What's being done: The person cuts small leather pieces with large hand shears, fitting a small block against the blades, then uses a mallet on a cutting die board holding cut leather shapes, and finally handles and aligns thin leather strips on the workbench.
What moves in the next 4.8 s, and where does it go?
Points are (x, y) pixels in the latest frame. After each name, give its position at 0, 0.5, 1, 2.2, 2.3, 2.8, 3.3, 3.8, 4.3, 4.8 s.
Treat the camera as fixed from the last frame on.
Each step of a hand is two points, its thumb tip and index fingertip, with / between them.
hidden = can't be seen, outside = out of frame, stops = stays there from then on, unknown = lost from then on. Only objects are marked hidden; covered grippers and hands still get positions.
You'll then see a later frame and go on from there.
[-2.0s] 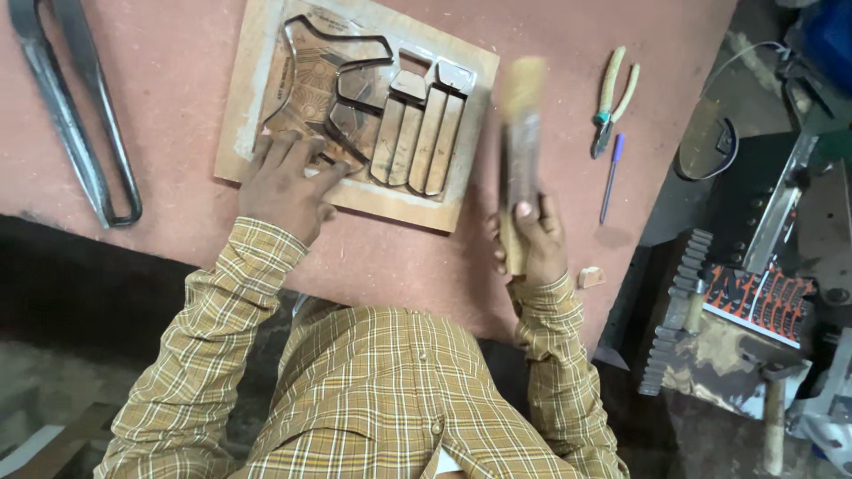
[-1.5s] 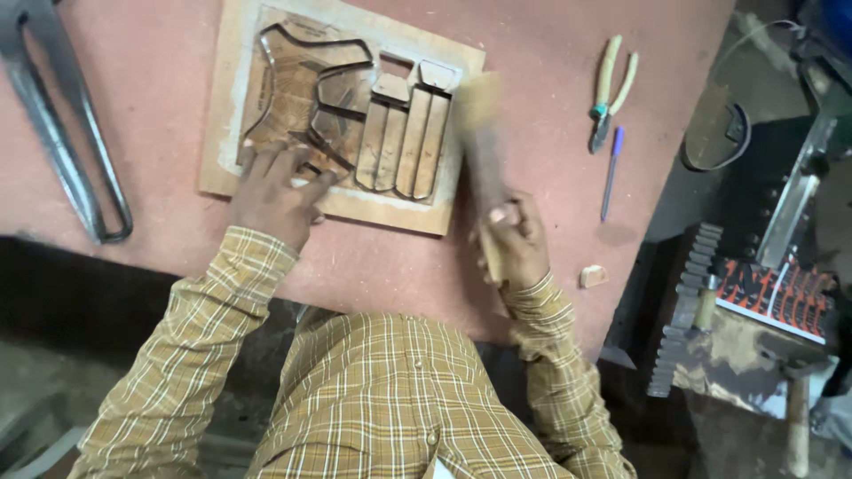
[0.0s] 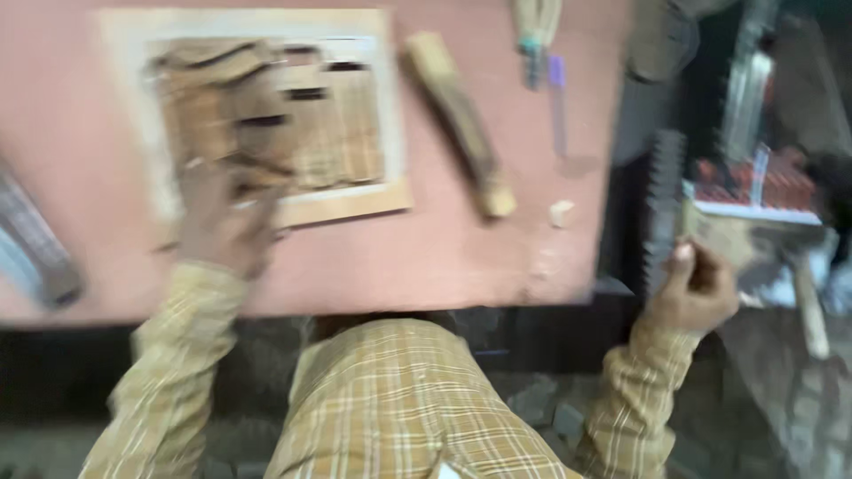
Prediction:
wooden cutting die board: (260, 120) (293, 139) (326, 159) (264, 109) (259, 110) (252, 110) (252, 112) (253, 113) (253, 114) (259, 115)
hammer with wooden handle: (807, 293) (848, 310) (843, 271) (410, 158) (381, 151) (366, 143) (368, 140) (494, 152) (411, 105) (402, 95)
right hand: (684, 230)/(685, 226) (846, 225)/outside outside/(840, 273) (394, 217)/(413, 204) (383, 203)/(391, 199) (379, 191)/(381, 204) (383, 189)/(386, 203) (445, 193)/(447, 197) (405, 150)/(415, 161) (407, 145)/(419, 148)

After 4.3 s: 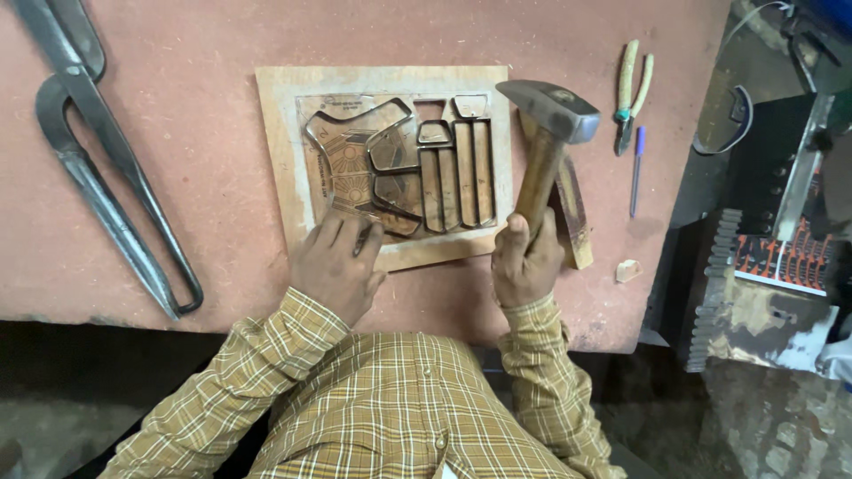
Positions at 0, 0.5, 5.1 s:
wooden cutting die board: (389, 166) (387, 168) (420, 147)
hammer with wooden handle: (538, 180) (518, 162) (699, 125)
cutting pliers with cream handles: (628, 106) (628, 106) (525, 199)
left hand: (381, 279)/(376, 227) (379, 282)/(374, 230) (414, 77)/(388, 45)
right hand: (514, 214)/(512, 219) (507, 204)/(507, 203) (623, 167)/(587, 162)

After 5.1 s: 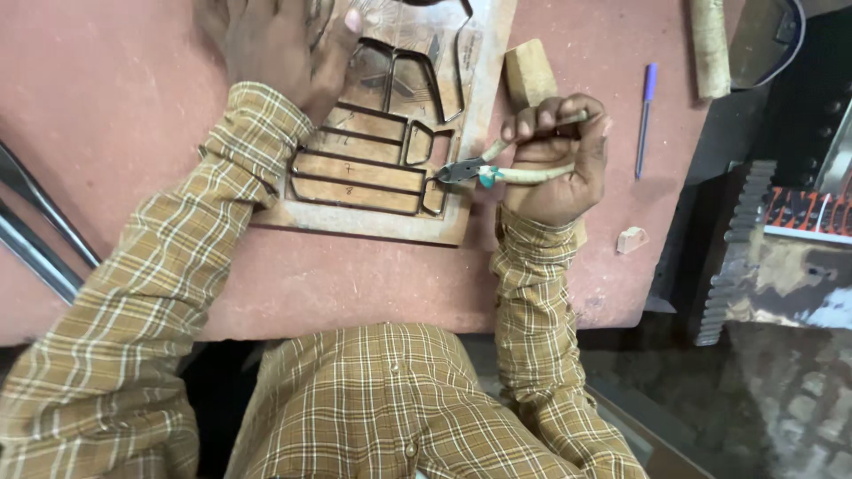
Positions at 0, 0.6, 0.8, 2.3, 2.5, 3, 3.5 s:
wooden cutting die board: (379, 106) (378, 102) (378, 104) (399, 141) stops
cutting pliers with cream handles: (503, 162) (507, 174) (504, 178) (586, 127) stops
small wooden template block: (631, 239) (631, 239) (631, 239) (631, 239) (616, 231) (740, 347) hidden
left hand: (345, 21)/outside (335, 18)/outside (337, 21)/outside (568, 271)/(583, 234) (600, 241)/(602, 210) (712, 349)/(729, 335) (748, 329)/(762, 309)
right hand: (614, 121)/(568, 117) (629, 183)/(596, 158) (615, 175)/(590, 157) (619, 369)/(630, 366) (669, 376)/(678, 374) (715, 346)/(725, 330) (789, 215)/(791, 219)

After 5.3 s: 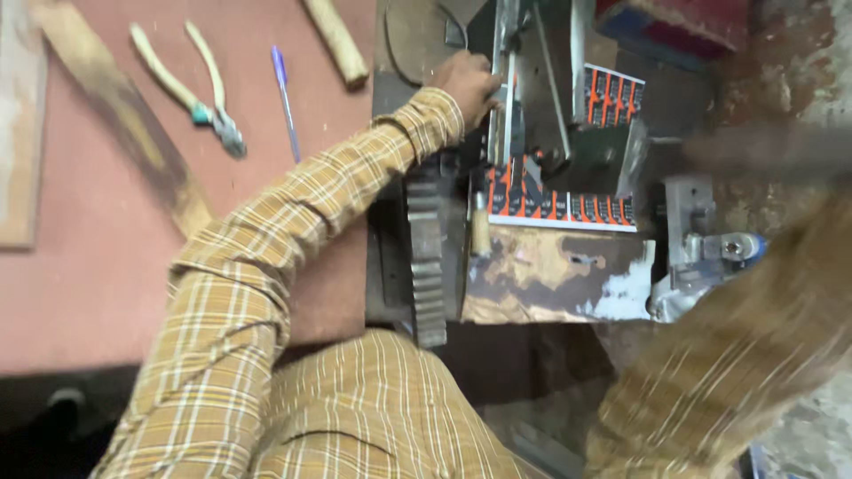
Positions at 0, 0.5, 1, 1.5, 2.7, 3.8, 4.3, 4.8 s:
hammer with wooden handle: (333, 37) (333, 37) (333, 37) (333, 37) (314, 188) hidden (375, 252) (375, 252)
small wooden template block: (523, 249) (523, 249) (523, 249) (523, 249) hidden hidden hidden (634, 299)
long curved blue steel strip: (453, 24) (453, 24) (453, 24) (453, 24) (347, 216) (727, 189) (603, 217) (570, 214)
short flat dark steel strip: hidden hidden hidden hidden (313, 279) hidden (567, 263) (567, 263)
long steel bench shear lever: (759, 149) (745, 126) (730, 100) (710, 68) (701, 87) hidden hidden hidden
left hand: (520, 101)/(515, 79) (506, 87)/(507, 78) unknown

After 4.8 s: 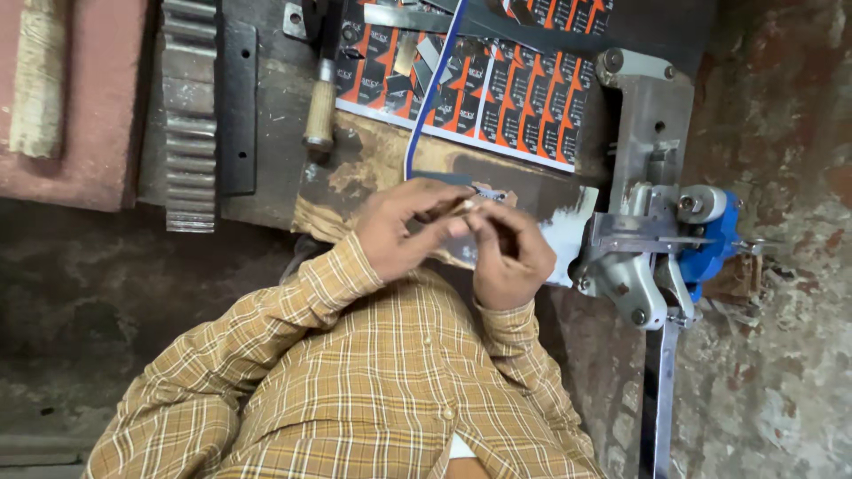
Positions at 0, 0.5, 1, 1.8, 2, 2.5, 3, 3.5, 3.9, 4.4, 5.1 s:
small wooden template block: (459, 213) (473, 218) (470, 222) (477, 236) (479, 241) (477, 243) (479, 248) (473, 241) (469, 238) (468, 248) (475, 252)
long curved blue steel strip: (429, 100) (408, 88) (406, 88) (385, 88) (378, 89) (375, 87) (377, 91) (365, 91) (372, 91) (366, 99) (343, 95)
left hand: (456, 222)/(464, 190) (442, 235)/(474, 201) (454, 238)/(483, 198) (465, 253)/(471, 218) (463, 253)/(470, 230) (456, 254)/(474, 233) (452, 261)/(477, 241) (443, 261)/(468, 235) (430, 263)/(466, 231) (449, 266)/(469, 242) (457, 273)/(467, 254)
right hand: (476, 219)/(483, 209) (476, 233)/(494, 212) (484, 237)/(494, 230) (490, 248)/(496, 235) (485, 257)/(495, 243) (479, 264)/(489, 257) (473, 273)/(490, 268) (476, 260)/(487, 246) (481, 254)/(493, 242) (474, 266)/(486, 261) (482, 273)/(491, 251)

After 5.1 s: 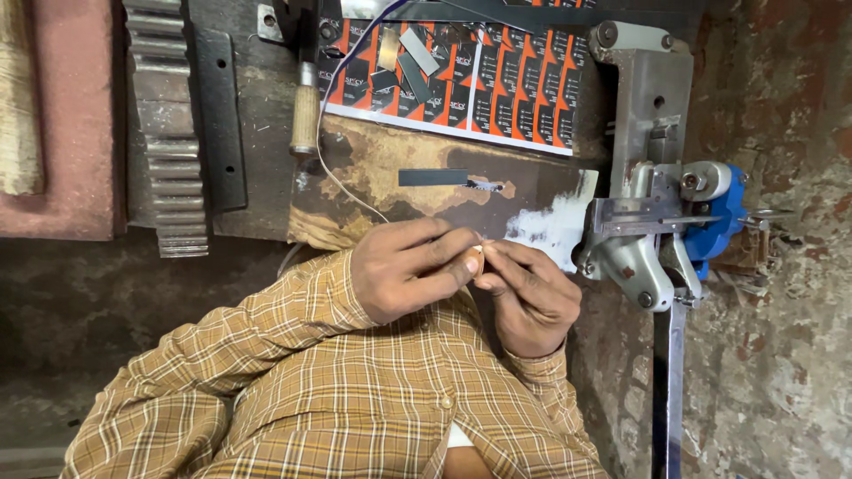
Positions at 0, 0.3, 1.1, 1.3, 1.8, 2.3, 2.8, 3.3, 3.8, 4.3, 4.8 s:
small wooden template block: (475, 257) (473, 256) (470, 250) (470, 250) (471, 255) (476, 244) (475, 239) (474, 226) (470, 242) (451, 237) (454, 243)
long curved blue steel strip: (325, 100) (322, 100) (326, 98) (326, 98) (331, 106) (346, 116) (336, 133) (392, 76) (446, 75) (461, 75) (575, 118)
left hand: (459, 274)/(467, 256) (456, 275)/(465, 254) (451, 267)/(468, 243) (453, 267)/(469, 241) (456, 273)/(471, 248) (457, 268)/(464, 242) (453, 251)/(438, 236) (446, 234)/(454, 212) (454, 248)/(475, 211) (422, 234)/(457, 199) (428, 253)/(450, 216)
right hand: (484, 269)/(492, 247) (477, 268)/(488, 244) (469, 264)/(484, 239) (467, 262)/(482, 236) (475, 263)/(485, 237) (475, 248)/(473, 224) (483, 243)/(479, 219) (477, 240)/(492, 208) (477, 247)/(493, 217) (446, 255)/(483, 215) (449, 252)/(483, 243)

